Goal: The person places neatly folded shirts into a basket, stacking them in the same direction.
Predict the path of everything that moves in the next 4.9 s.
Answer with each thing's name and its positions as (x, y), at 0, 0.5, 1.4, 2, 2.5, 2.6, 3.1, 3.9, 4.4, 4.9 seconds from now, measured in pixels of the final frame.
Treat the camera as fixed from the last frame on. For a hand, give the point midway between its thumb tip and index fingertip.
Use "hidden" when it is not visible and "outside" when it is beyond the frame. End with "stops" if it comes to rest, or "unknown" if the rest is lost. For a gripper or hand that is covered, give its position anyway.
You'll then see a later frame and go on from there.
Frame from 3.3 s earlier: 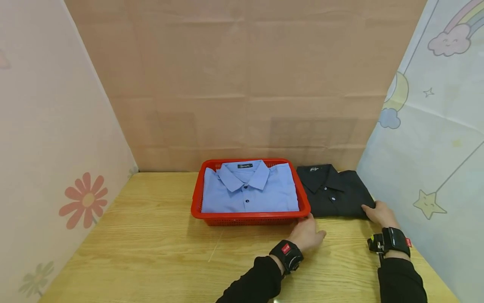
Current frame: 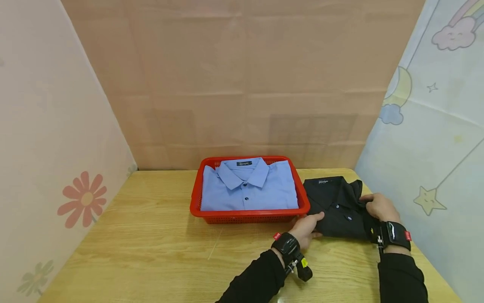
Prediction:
folded black shirt: (343, 209) (343, 209) (343, 190) (336, 179) (324, 174) (319, 174) (304, 176) (285, 172) (267, 172) (253, 174)
left hand: (322, 214) (321, 217) (338, 201) (324, 183) (301, 173) (297, 172) (280, 178) (262, 176) (242, 176) (229, 174)

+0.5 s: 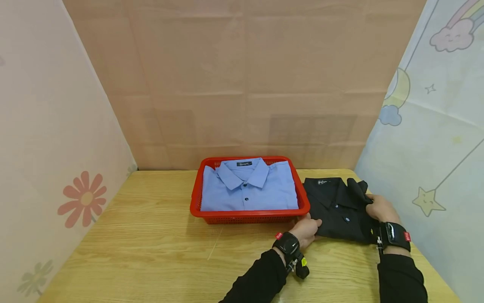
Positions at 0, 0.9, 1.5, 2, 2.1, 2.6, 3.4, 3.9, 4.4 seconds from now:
folded black shirt: (343, 210) (343, 191) (336, 180) (324, 175) (320, 174) (304, 176) (286, 173) (267, 173) (254, 174)
left hand: (321, 217) (338, 202) (324, 183) (301, 173) (297, 172) (280, 178) (262, 176) (243, 176) (229, 174)

